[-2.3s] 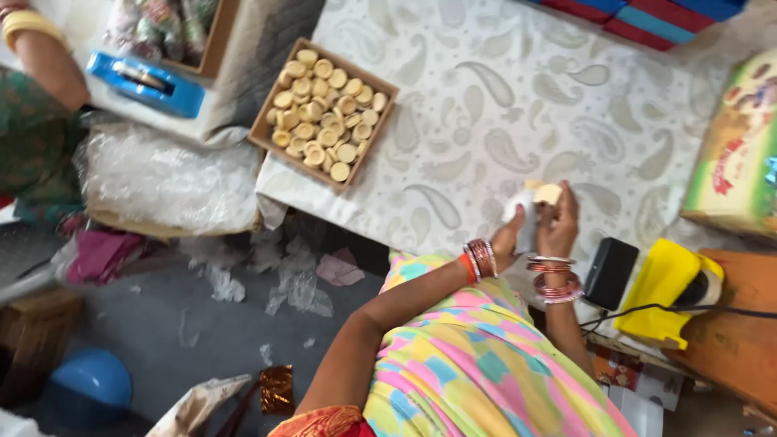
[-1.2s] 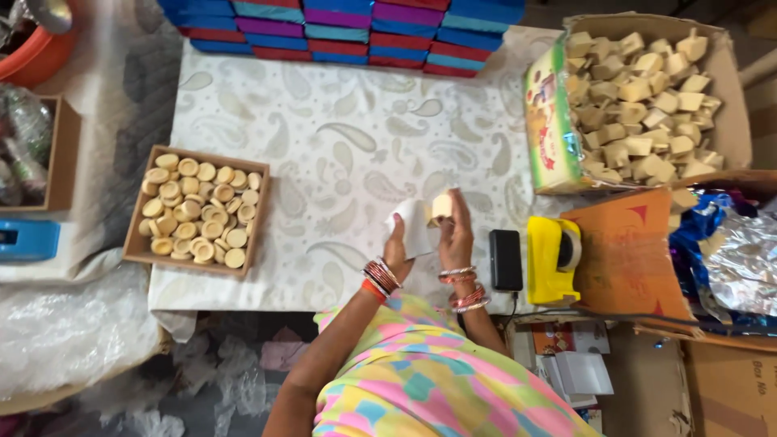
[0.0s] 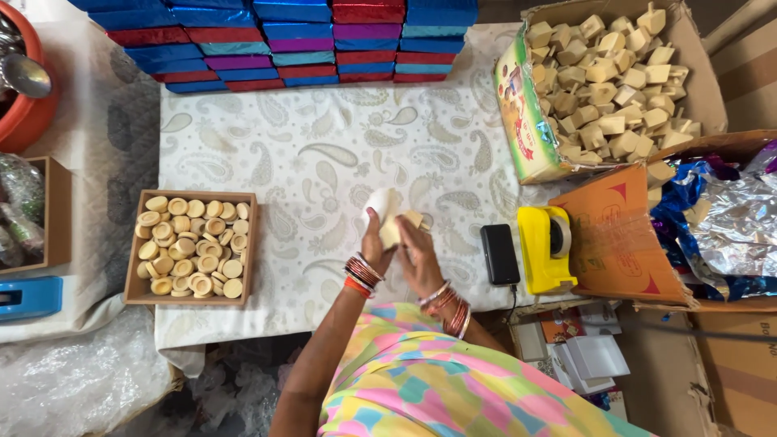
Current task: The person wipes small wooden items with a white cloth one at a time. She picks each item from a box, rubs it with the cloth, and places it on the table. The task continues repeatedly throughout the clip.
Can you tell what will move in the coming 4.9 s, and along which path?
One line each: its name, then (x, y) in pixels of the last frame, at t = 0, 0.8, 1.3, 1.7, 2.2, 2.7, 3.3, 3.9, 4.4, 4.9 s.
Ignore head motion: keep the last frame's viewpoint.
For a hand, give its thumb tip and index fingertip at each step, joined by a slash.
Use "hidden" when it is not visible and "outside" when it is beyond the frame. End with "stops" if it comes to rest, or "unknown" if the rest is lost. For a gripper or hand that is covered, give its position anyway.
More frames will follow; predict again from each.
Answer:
white cloth: (380, 205) (399, 225) (403, 213) (399, 225) (421, 230) (401, 226) (425, 226) (425, 241) (422, 234) (415, 248)
wooden spinning top: (391, 232) (413, 209) (393, 233) (402, 245) (394, 233) hidden hidden (414, 250) (410, 256) (407, 261)
left hand: (371, 210)/(395, 206) (388, 224)/(412, 222) (372, 212)/(406, 217) (398, 228)/(406, 226) (407, 242)/(387, 216) (404, 233)/(395, 216) (420, 251)/(418, 224) (419, 251)/(422, 236) (414, 253)/(426, 241) (412, 242)/(413, 240)
right hand: (400, 241)/(401, 215) (417, 220)/(419, 197) (406, 242)/(410, 216) (413, 238)/(410, 230) (425, 230)/(424, 218) (429, 239)/(415, 224) (440, 224)/(426, 227) (442, 232)/(427, 223) (431, 231)/(416, 241) (433, 239)/(421, 227)

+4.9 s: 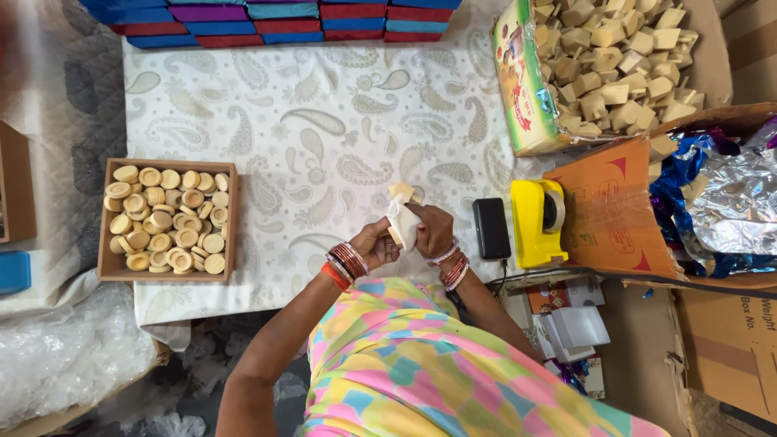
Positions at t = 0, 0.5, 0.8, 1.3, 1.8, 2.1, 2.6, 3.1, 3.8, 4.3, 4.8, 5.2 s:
white cloth: (403, 225) (404, 210) (405, 209) (409, 206) (409, 189) (417, 196) (416, 197) (414, 189) (405, 184) stops
wooden spinning top: (395, 235) (395, 228) (395, 223) (389, 214) (410, 204) (404, 198) (399, 197) (406, 206) (404, 210) (412, 208) (409, 206) (415, 209)
left hand: (400, 216)/(401, 214) (400, 234)/(408, 217) (395, 217)/(394, 211) (394, 220)/(387, 206) (413, 219)/(405, 193) (404, 208)/(391, 184) (398, 213)/(385, 190) (401, 217)/(392, 193) (411, 218)/(399, 194) (417, 224)/(411, 193) stops
right hand: (422, 216)/(410, 202) (407, 210)/(394, 214) (421, 194)/(409, 206) (426, 203)/(408, 198) (431, 195)/(408, 194) (432, 199)/(412, 193) (429, 199)/(411, 192) (430, 198)/(412, 198) (424, 189)/(402, 198) (432, 183)/(411, 195) (429, 186)/(409, 197) (435, 183)/(418, 190)

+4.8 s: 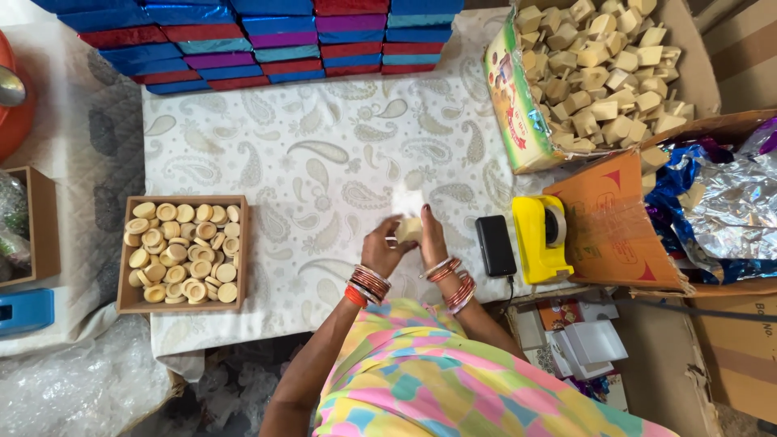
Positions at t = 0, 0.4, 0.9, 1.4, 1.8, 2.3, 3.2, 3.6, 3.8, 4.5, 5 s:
wooden spinning top: (409, 229) (415, 232) (403, 225) (409, 221) (405, 223) (405, 217) (388, 203) (402, 213) (395, 209) (385, 206) (381, 203)
left hand: (417, 245)/(406, 217) (419, 247)/(409, 222) (407, 234)/(395, 216) (411, 237)/(405, 214) (408, 237)/(400, 215) (410, 233)/(398, 212) (399, 222)/(386, 204) (404, 228)/(395, 209) (394, 220)/(383, 205) (390, 220)/(385, 208) (383, 213)/(379, 201)
right hand: (427, 210)/(410, 222) (433, 206)/(417, 214) (425, 214)/(409, 220) (428, 209)/(412, 221) (423, 208)/(411, 221) (424, 209)/(406, 224) (412, 211)/(398, 214) (419, 215)/(404, 220) (417, 212)/(403, 210) (406, 225)/(396, 217) (398, 226)/(404, 201)

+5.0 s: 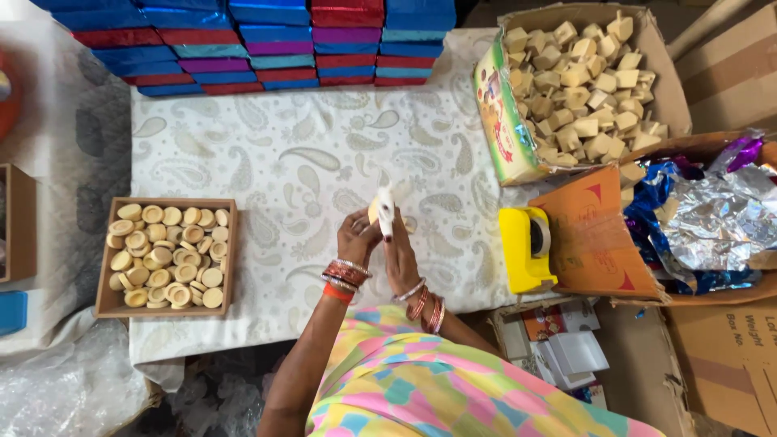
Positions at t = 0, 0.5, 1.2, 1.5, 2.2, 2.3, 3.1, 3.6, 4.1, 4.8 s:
white cloth: (386, 209) (374, 218) (381, 210) (385, 211) (395, 207) (396, 209) (391, 216) (394, 214) (401, 205) (422, 206)
wooden spinning top: (374, 212) (365, 222) (380, 230) (377, 218) (383, 231) (381, 233) (377, 229) (384, 225) (391, 221) (408, 226)
left hand: (376, 222)/(372, 210) (376, 228)/(355, 208) (394, 238)/(374, 213) (386, 225)/(371, 207) (381, 239)/(382, 224) (378, 240)/(381, 225) (371, 232)/(375, 223) (385, 233)/(385, 225) (389, 222)/(393, 219) (405, 231)/(405, 222)
right hand: (391, 235)/(396, 211) (380, 238)/(379, 217) (392, 211)/(388, 214) (391, 229)/(396, 205) (401, 227)/(398, 220) (401, 229)/(391, 228) (384, 243)/(394, 224) (400, 234)/(397, 224) (407, 219)/(400, 214) (423, 227)/(413, 223)

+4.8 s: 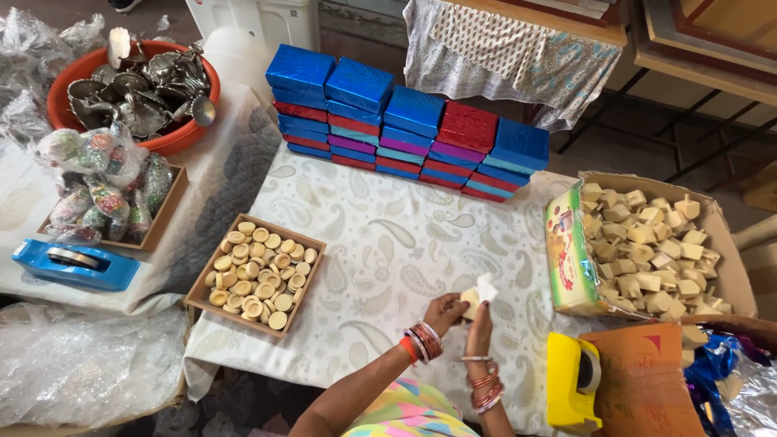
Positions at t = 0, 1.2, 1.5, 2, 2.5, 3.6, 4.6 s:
white cloth: (487, 288) (471, 299) (475, 291) (483, 293) (461, 290) (473, 283) (460, 289)
wooden spinning top: (470, 301) (456, 296) (462, 300) (473, 310) (453, 306) (464, 288) (462, 304)
left hand: (466, 304)/(466, 298) (455, 297)/(449, 288) (464, 305)/(461, 295) (474, 319)/(472, 300) (459, 319)/(454, 294) (462, 303)/(458, 286) (455, 315)/(455, 302)
right hand: (484, 307)/(473, 303) (464, 322)/(470, 308) (478, 307)/(465, 302) (494, 305)/(478, 302) (468, 303)/(467, 292) (477, 304)/(465, 301) (473, 308)/(457, 311)

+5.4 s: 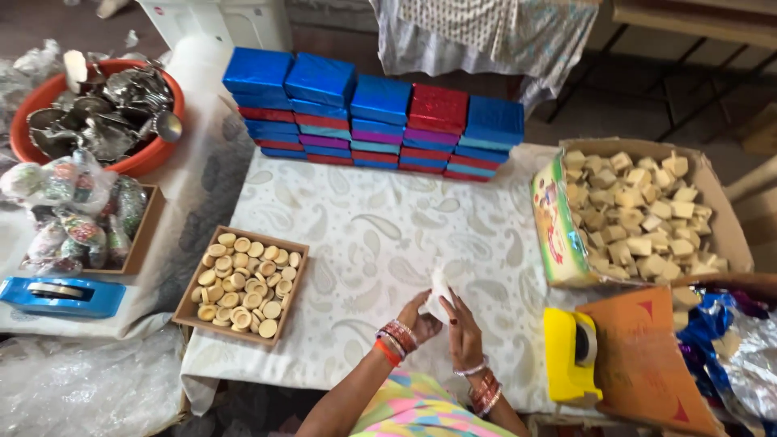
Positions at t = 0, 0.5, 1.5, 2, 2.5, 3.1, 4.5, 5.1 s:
white cloth: (438, 294) (455, 287) (491, 327) (474, 334) (458, 297) (446, 294) (438, 292) (456, 288)
wooden spinning top: (443, 298) (440, 301) (392, 304) (374, 307) stops
left hand: (424, 291)/(437, 295) (443, 303)/(440, 304) (395, 317)/(388, 300) (440, 305)/(422, 287) (439, 319)/(437, 299) (435, 306)/(427, 290) (439, 304)/(425, 276) (443, 291)/(437, 280)
right hand: (455, 321)/(443, 298) (454, 305)/(455, 296) (530, 332)/(498, 315) (516, 346)/(481, 327) (464, 310)/(462, 319) (447, 310)/(432, 319) (436, 299)/(434, 286) (456, 296)/(444, 289)

